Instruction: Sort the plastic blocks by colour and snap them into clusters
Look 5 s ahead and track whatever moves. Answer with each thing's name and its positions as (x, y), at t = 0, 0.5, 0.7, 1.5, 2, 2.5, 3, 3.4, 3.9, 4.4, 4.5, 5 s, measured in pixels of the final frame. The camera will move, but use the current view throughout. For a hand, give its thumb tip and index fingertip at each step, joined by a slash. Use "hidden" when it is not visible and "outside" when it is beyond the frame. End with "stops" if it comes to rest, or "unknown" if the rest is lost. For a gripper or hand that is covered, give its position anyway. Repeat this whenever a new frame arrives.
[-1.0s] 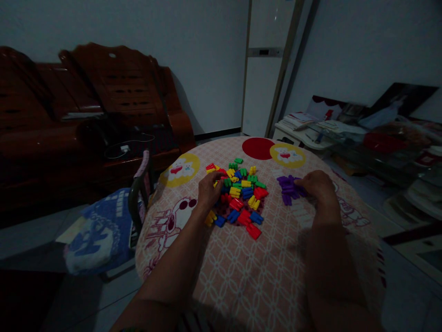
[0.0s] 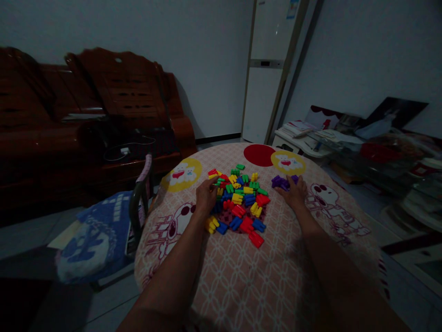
yellow plastic block: hidden hidden hidden hidden (230, 192) (260, 192) (261, 209) (259, 208) (265, 203) (329, 197) stops
left hand: (216, 187)/(219, 177) (215, 187)/(220, 177) (214, 187)/(218, 177) (210, 190)/(210, 183) (212, 190)/(212, 183) (211, 191)/(212, 183) (232, 201)/(233, 198) (225, 194)/(224, 195) (218, 192)/(219, 191) stops
right hand: (277, 187)/(287, 176) (269, 185)/(273, 173) (269, 183)/(267, 177) (239, 191)/(236, 189) (233, 196)/(228, 191) (264, 189)/(262, 186) (260, 203)/(259, 203) (260, 215)/(257, 207) (269, 198)/(265, 194) (330, 200)/(332, 193) (333, 202)/(337, 195) (332, 199)/(334, 192)

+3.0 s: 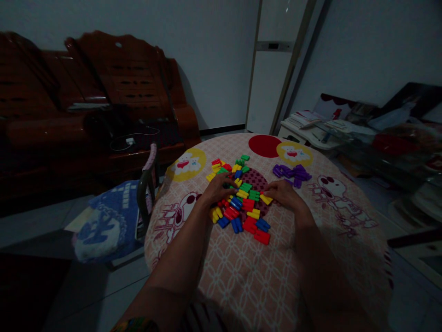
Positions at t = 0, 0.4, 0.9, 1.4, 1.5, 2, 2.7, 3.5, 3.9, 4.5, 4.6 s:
yellow plastic block: (266, 198) (264, 197) (270, 192) (335, 189) (339, 189) (338, 187) (329, 180) stops
left hand: (237, 191)/(238, 188) (229, 184)/(228, 185) (222, 182)/(223, 181) (222, 181)/(222, 180) (222, 181)/(223, 180) (222, 181)/(223, 180) (222, 181)/(223, 181) (232, 192)/(235, 187) (237, 188)/(235, 186) (222, 166)/(221, 175) (223, 167)/(222, 177)
right hand: (264, 194)/(263, 194) (264, 205)/(261, 198) (274, 189)/(269, 185) (336, 192)/(339, 186) (340, 194)/(344, 187) (338, 192)/(341, 185) (288, 175)/(286, 172) (246, 192)/(246, 191) (246, 187)/(246, 188) (241, 195)/(250, 199) (241, 198)/(250, 203)

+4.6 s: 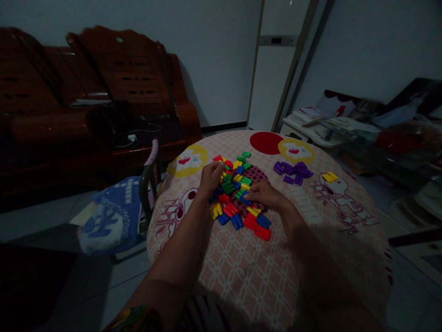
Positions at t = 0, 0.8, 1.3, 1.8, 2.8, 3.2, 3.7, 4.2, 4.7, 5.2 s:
yellow plastic block: hidden (244, 180) (306, 174) (332, 186) stops
yellow plastic block: hidden (240, 185) (243, 183) (253, 180) (323, 189) (346, 192) stops
left hand: (224, 163)/(223, 173) (238, 167)/(245, 172) (244, 180)/(244, 176) (251, 185)/(252, 175) (247, 179)/(245, 171) (245, 178)/(244, 171) (245, 178)/(243, 171) (236, 177)/(237, 171) (221, 175)/(224, 171) (221, 175)/(224, 171)
right hand: (242, 194)/(251, 199) (243, 181)/(243, 182) (298, 174)/(298, 175) unknown

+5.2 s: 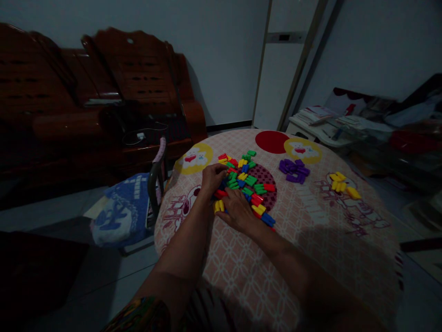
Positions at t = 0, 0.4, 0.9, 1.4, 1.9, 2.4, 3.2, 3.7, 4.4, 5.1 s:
yellow plastic block: (219, 207) (224, 203) (268, 168) (358, 186) (355, 187) (355, 187) hidden hidden hidden hidden
yellow plastic block: hidden hidden (243, 176) (243, 176) (243, 176) (240, 174) (352, 185) (358, 188) hidden hidden
yellow plastic block: hidden hidden hidden hidden (223, 174) (223, 175) (220, 167) (263, 175) (353, 176) hidden
yellow plastic block: hidden hidden hidden hidden hidden (218, 170) (212, 168) (251, 171) (262, 176) (265, 180)
left hand: (226, 172)/(229, 169) (225, 172)/(227, 168) (230, 179)/(232, 176) (229, 177)/(231, 174) (215, 172)/(215, 168) (218, 176)/(217, 169) (218, 171)/(213, 167) (260, 177)/(252, 171) (262, 177)/(264, 179) (268, 185)/(271, 183)
right hand: (217, 213)/(221, 203) (226, 206)/(226, 201) (272, 176)/(274, 176) (354, 183)/(356, 185) (302, 166)/(300, 166) (245, 176)/(239, 176) (344, 190)/(343, 186) (309, 174)/(303, 176) (350, 177)/(348, 173) (267, 182)/(262, 179)

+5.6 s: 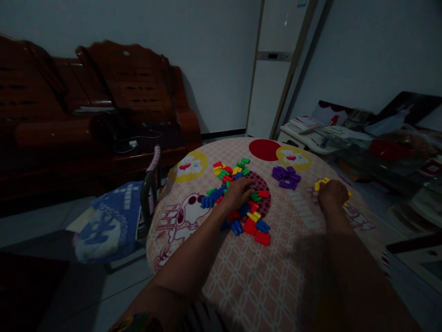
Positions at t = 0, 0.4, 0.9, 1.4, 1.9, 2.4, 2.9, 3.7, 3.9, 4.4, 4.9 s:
yellow plastic block: (217, 171) (217, 173) (216, 176) (216, 179) (259, 187) (321, 188) (322, 193) hidden hidden hidden hidden
yellow plastic block: (222, 174) hidden hidden hidden (251, 193) (251, 196) (255, 196) (335, 190) (339, 191) hidden hidden
left hand: (253, 190)/(256, 182) (230, 177)/(233, 170) (221, 173)/(228, 170) (212, 174)/(217, 173) (259, 187)/(259, 182) (256, 189)/(257, 184) (256, 187)/(256, 180) (246, 183)/(247, 175) (238, 178)/(240, 170) (216, 170)/(218, 164) (240, 175)/(240, 168)
right hand: (322, 184)/(325, 187) (285, 183)/(283, 189) (282, 187)/(280, 191) (281, 187)/(280, 191) (258, 192)/(255, 190) (315, 192)/(316, 195) (275, 185)/(275, 191) (332, 191)/(332, 190) (336, 196)/(338, 194) (308, 186)/(307, 188) (305, 189)/(305, 191)

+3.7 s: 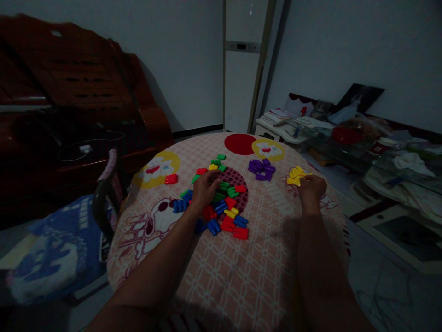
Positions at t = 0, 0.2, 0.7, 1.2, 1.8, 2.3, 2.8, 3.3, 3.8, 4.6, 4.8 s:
yellow plastic block: (213, 168) (213, 168) (213, 168) (218, 169) (236, 178) (216, 164) (249, 179) (319, 183) hidden hidden hidden
blue plastic block: (213, 174) (213, 174) (213, 174) (217, 177) (241, 186) (229, 196) hidden hidden hidden (217, 192) (217, 192)
left hand: (220, 181)/(221, 173) (211, 177)/(212, 168) (186, 171)/(189, 164) (216, 173)/(214, 165) (241, 183)/(236, 183) (218, 166)/(217, 166) (238, 184)/(236, 178) (230, 179)/(228, 176) (202, 167)/(202, 165) (204, 188)/(211, 185) (195, 184)/(202, 181)
right hand: (302, 178)/(302, 177) (306, 182)/(307, 180) (281, 176)/(281, 178) (279, 179)/(279, 181) (239, 183)/(238, 182) (229, 192)/(231, 189) (248, 176)/(250, 177) (319, 184)/(322, 184) (289, 170)/(287, 170) (242, 195)/(239, 188) (242, 195)/(241, 189)

